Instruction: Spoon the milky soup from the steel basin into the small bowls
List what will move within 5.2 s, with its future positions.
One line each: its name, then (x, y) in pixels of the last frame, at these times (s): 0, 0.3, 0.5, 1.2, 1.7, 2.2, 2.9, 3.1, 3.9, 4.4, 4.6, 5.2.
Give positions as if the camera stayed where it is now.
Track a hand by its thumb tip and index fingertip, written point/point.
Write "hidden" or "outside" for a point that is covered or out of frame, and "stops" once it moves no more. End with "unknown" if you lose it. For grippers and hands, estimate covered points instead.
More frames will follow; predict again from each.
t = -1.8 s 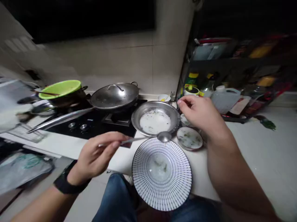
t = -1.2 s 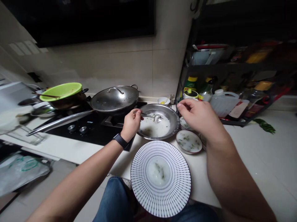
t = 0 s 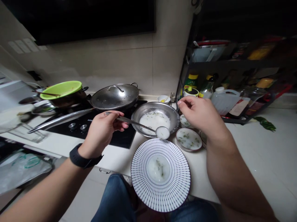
small steel ladle: (142, 126) (139, 140) (140, 143) (146, 127) (148, 114) (147, 119) (136, 137) (138, 144) (143, 119) (151, 113) (147, 114) (145, 116)
left hand: (120, 113)/(123, 114) (117, 124)/(119, 128) (119, 132)/(122, 134) (124, 121)/(128, 120) (140, 109)/(141, 111) (133, 113)/(133, 112) (115, 123)/(117, 124) (116, 135)/(118, 135) (128, 114)/(129, 115) (141, 108)/(143, 109) (139, 110)/(140, 109) (128, 109)/(130, 108)

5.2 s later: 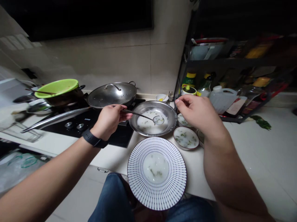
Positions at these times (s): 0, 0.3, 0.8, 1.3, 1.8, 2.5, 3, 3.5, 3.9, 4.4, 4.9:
small steel ladle: (142, 115) (134, 121) (136, 147) (140, 154) (136, 116) (141, 120) (135, 122) (134, 150) (139, 163) (136, 115) (151, 112)
left hand: (124, 107)/(126, 106) (108, 111)/(112, 110) (112, 143)/(115, 142) (108, 177)/(121, 170) (129, 115)/(130, 115) (124, 115)/(126, 113) (107, 108)/(110, 110) (106, 147)/(110, 146) (104, 196)/(118, 187) (125, 111)/(127, 112) (143, 107)/(144, 108)

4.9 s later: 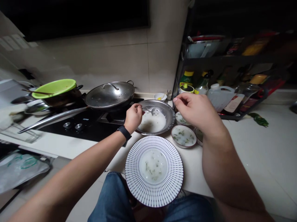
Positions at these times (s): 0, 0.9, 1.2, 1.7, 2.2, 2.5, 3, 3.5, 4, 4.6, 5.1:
small steel ladle: (148, 111) (141, 116) (132, 122) (129, 147) (135, 156) (132, 118) (145, 123) (142, 122) (131, 137) (140, 164) (129, 118)
left hand: (141, 106)/(142, 107) (123, 109)/(125, 108) (105, 113)/(110, 113) (105, 146)/(109, 144) (104, 184)/(117, 176) (119, 119)/(122, 118) (137, 118)/(136, 119) (125, 115)/(126, 114) (105, 127)/(107, 128) (102, 203)/(124, 194) (121, 117)/(123, 117)

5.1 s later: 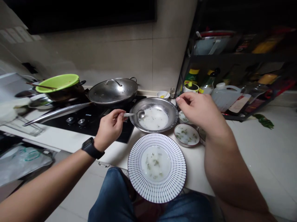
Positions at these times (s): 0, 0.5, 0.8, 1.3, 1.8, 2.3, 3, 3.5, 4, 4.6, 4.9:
small steel ladle: (133, 115) (141, 123) (141, 119) (141, 116) (137, 136) (141, 156) (137, 117) (142, 121) (139, 117) (139, 142) (144, 155)
left hand: (124, 114)/(126, 113) (126, 114)/(127, 113) (127, 112)/(127, 111) (124, 107)/(126, 106) (112, 123)/(113, 125) (108, 187)/(127, 177) (128, 115)/(130, 115) (126, 114)/(128, 113) (118, 108)/(121, 107) (116, 137)/(118, 136) (115, 179)/(125, 173)

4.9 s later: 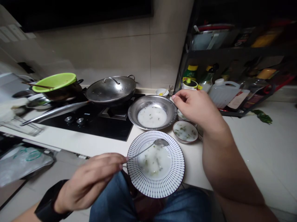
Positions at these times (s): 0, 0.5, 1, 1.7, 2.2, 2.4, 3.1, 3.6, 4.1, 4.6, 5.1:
small steel ladle: (142, 152) (132, 115) (144, 119) (138, 115) (130, 137) (130, 144) (130, 114) (136, 111) (136, 112) (129, 127) (137, 149)
left hand: (113, 176)/(123, 170) (118, 116)/(121, 114) (133, 113)/(133, 114) (116, 107)/(120, 106) (108, 127)/(109, 128) (107, 147)/(114, 144) (118, 116)/(121, 115) (123, 106)/(125, 106) (117, 105)/(118, 104) (105, 115)/(106, 117) (103, 173)/(119, 163)

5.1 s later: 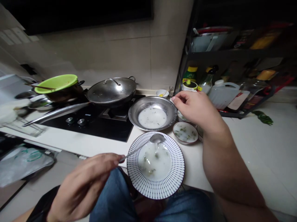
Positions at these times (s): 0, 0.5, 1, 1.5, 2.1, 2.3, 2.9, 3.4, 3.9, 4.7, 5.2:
small steel ladle: (137, 150) (131, 114) (140, 120) (139, 117) (127, 126) (130, 136) (137, 132) (141, 113) (144, 119) (131, 131) (138, 151)
left hand: (103, 173)/(119, 164) (117, 116)/(120, 115) (126, 113)/(127, 114) (121, 109)/(122, 109) (107, 113)/(107, 115) (108, 123)/(109, 126) (113, 157)/(116, 146) (132, 109)/(133, 111) (130, 113)/(130, 112) (107, 120)/(107, 121) (103, 180)/(122, 172)

